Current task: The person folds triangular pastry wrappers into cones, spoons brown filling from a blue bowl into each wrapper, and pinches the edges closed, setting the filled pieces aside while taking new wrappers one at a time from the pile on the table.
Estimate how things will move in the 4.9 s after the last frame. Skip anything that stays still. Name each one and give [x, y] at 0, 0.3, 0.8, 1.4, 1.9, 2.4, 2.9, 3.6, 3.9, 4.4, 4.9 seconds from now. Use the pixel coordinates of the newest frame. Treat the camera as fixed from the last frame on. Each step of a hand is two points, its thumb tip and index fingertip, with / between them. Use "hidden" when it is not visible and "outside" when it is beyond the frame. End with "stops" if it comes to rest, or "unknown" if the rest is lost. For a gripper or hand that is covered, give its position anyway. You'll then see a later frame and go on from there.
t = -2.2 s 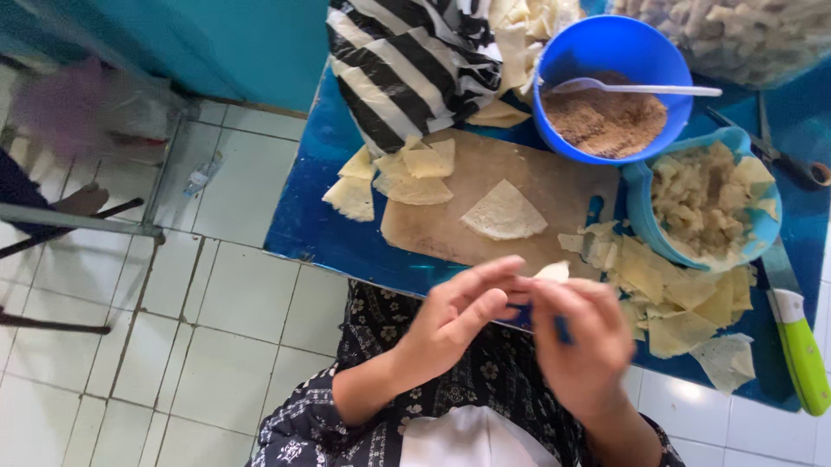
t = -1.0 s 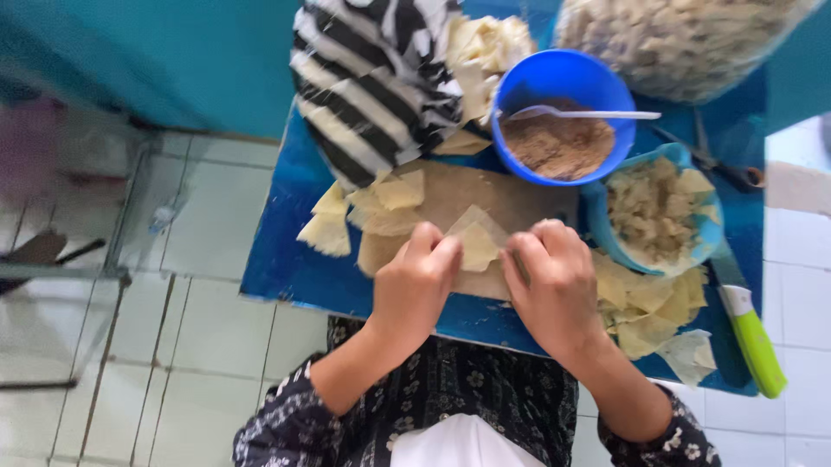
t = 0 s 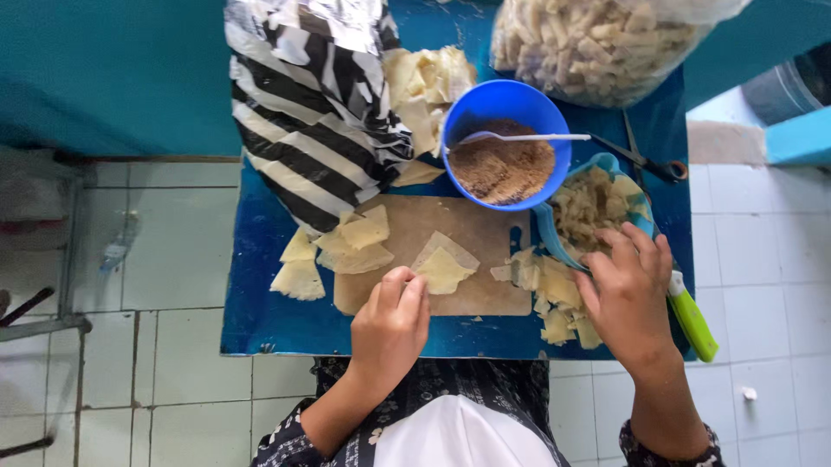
white plastic spoon: [519, 137] [519, 137] [519, 137] [519, 137] [519, 137] [519, 137] [503, 147] [521, 138] [536, 155] [566, 169] [493, 277]
left hand: [425, 291]/[421, 277] [424, 293]/[421, 277] [426, 293]/[422, 277] [425, 298]/[422, 278] [426, 298]/[423, 280] [431, 281]/[411, 269] [430, 273]/[420, 258] [431, 278]/[419, 275] [431, 279]/[420, 277] [431, 280]/[416, 279] [426, 286]/[418, 277]
right hand: [577, 278]/[593, 266] [581, 280]/[600, 268] [606, 285]/[609, 274] [496, 264]/[485, 247] [475, 267]/[444, 234] [545, 200]/[530, 181] [510, 151]/[508, 143] [552, 117]/[533, 125] [567, 135]/[551, 141] [614, 146]/[594, 155] [522, 277]/[510, 275]

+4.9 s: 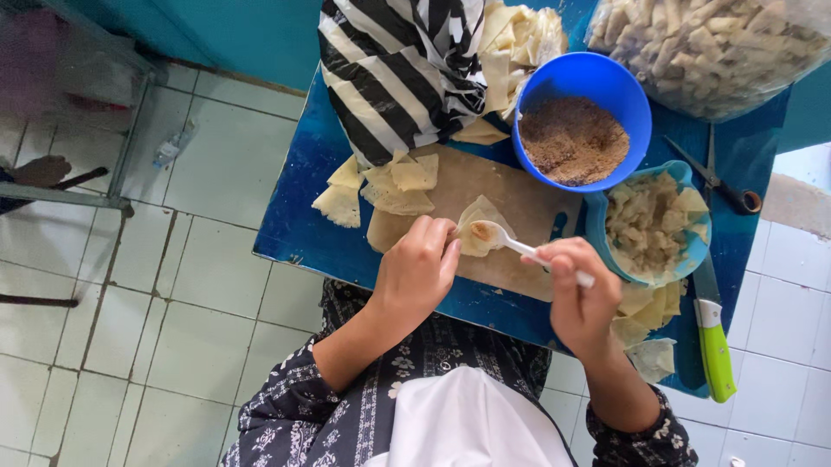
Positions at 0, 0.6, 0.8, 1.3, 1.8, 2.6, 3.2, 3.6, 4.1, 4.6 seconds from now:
white plastic spoon: [528, 252] [583, 227] [611, 155] [559, 153] [606, 146] stops
left hand: [458, 245]/[453, 234] [462, 241]/[464, 235] [469, 240]/[468, 237] [471, 239]/[468, 232] [469, 238]/[467, 230] [468, 240]/[469, 226] [459, 249]/[470, 231] [467, 236]/[465, 230] [472, 224]/[460, 219] [455, 236]/[469, 219]
right hand: [560, 256]/[547, 253] [631, 244]/[618, 242] [657, 171]/[640, 159] [587, 199]/[582, 189] [543, 226]/[551, 212] [492, 238]/[494, 225] [489, 240]/[497, 233] [488, 238]/[491, 229] [489, 227]/[494, 221] [493, 221]/[498, 214]

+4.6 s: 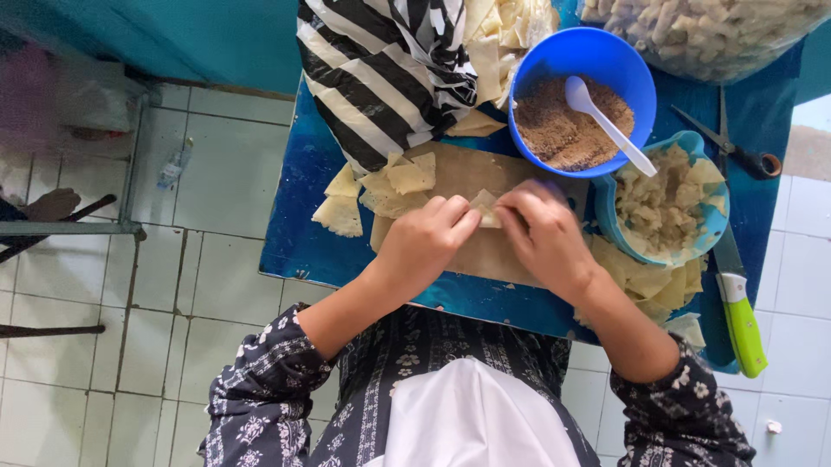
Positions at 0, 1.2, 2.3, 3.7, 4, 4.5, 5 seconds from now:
triangular pastry wrapper: hidden hidden hidden [458, 196] [470, 210] [405, 201] [393, 198]
left hand: [459, 234]/[473, 216] [467, 221]/[476, 186] [389, 219]/[372, 189] [463, 272]/[465, 245] [460, 231]/[469, 202] [395, 214]/[412, 180] [468, 232]/[466, 219]

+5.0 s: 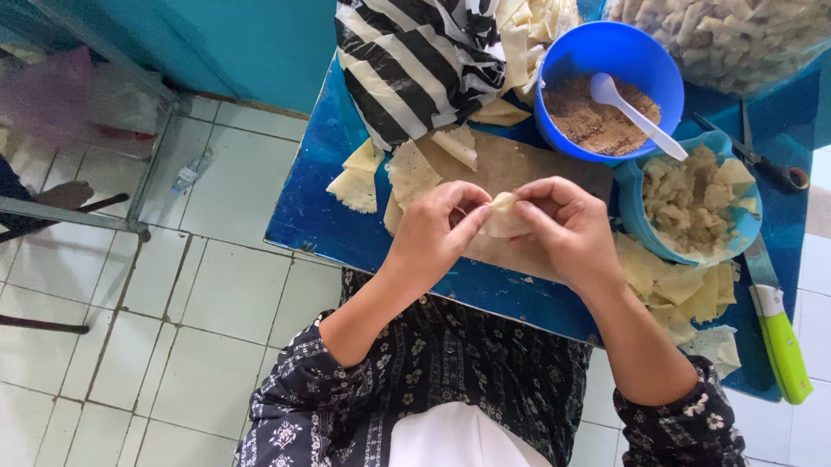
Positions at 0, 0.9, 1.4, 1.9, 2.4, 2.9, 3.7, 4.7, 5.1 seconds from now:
small pastry wrapper scrap: hidden hidden hidden hidden [602, 234] [560, 255] [547, 252] [509, 217] [507, 215]
left hand: [489, 210]/[486, 198] [492, 199]/[500, 173] [503, 198]/[518, 184] [506, 199]/[520, 180] [554, 245]/[570, 213] [551, 246]/[549, 239] [530, 268]/[550, 257] [481, 210]/[479, 194] [477, 215]/[476, 203]
right hand: [522, 205]/[517, 197] [520, 243]/[514, 217] [643, 248]/[653, 234] [608, 240]/[600, 218] [622, 235]/[620, 228] [568, 263]/[570, 241] [552, 286]/[555, 269] [537, 219]/[551, 195] [644, 254]/[661, 241]

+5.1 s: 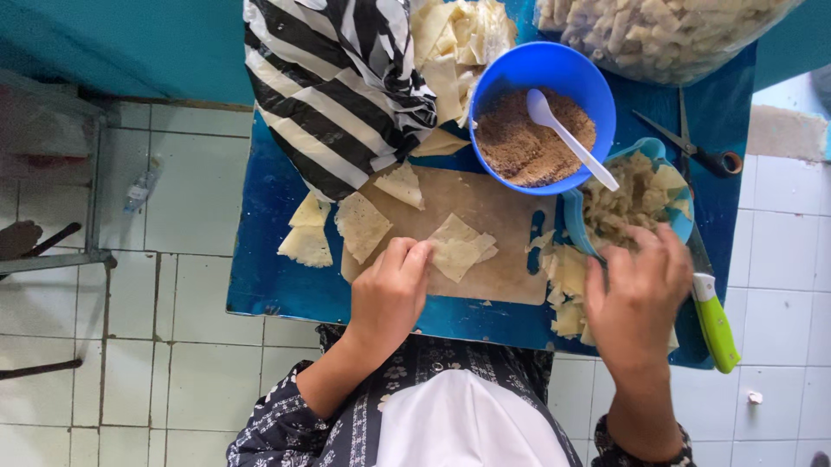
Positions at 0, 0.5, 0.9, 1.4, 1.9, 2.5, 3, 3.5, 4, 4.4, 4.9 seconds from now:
white plastic spoon: [571, 140] [571, 140] [571, 140] [571, 140] [571, 140] [571, 140] [560, 136] [555, 82] [609, 107] [528, 244] [511, 265]
left hand: [430, 257]/[427, 247] [426, 256]/[421, 247] [426, 259]/[421, 245] [431, 255]/[418, 235] [439, 252]/[426, 245] [446, 252]/[433, 244] [438, 251]/[423, 250] stops
right hand: [591, 264]/[605, 251] [613, 280]/[630, 270] [612, 282]/[626, 262] [491, 254]/[453, 213] [486, 255]/[447, 217] [609, 286]/[608, 257] [580, 171]/[566, 151] [592, 44]/[580, 61] [703, 92]/[674, 107] [590, 236]/[573, 236] [550, 277]/[545, 271]

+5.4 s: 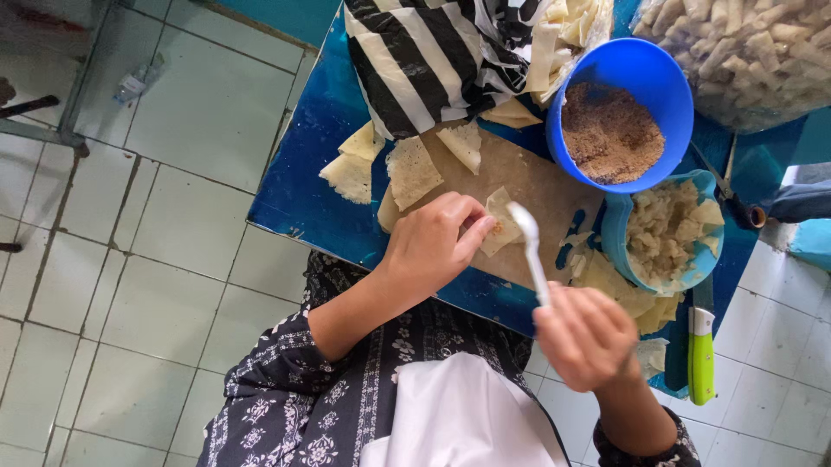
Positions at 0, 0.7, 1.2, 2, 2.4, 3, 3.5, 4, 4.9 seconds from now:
white plastic spoon: [535, 263] [615, 153] stops
left hand: [489, 223]/[479, 222] [488, 227]/[488, 221] [493, 227]/[490, 219] [485, 232]/[503, 224] [479, 234]/[502, 226] [491, 228]/[497, 215] [484, 232]/[494, 222] [492, 233]/[497, 220] [491, 210]/[484, 204]
right hand: [547, 305]/[553, 305] [588, 230]/[594, 217] [526, 229]/[532, 221] [512, 226]/[528, 227] [521, 231]/[523, 219] [518, 232]/[526, 223] [510, 239]/[508, 221] [503, 232]/[509, 228] [507, 238]/[508, 219]

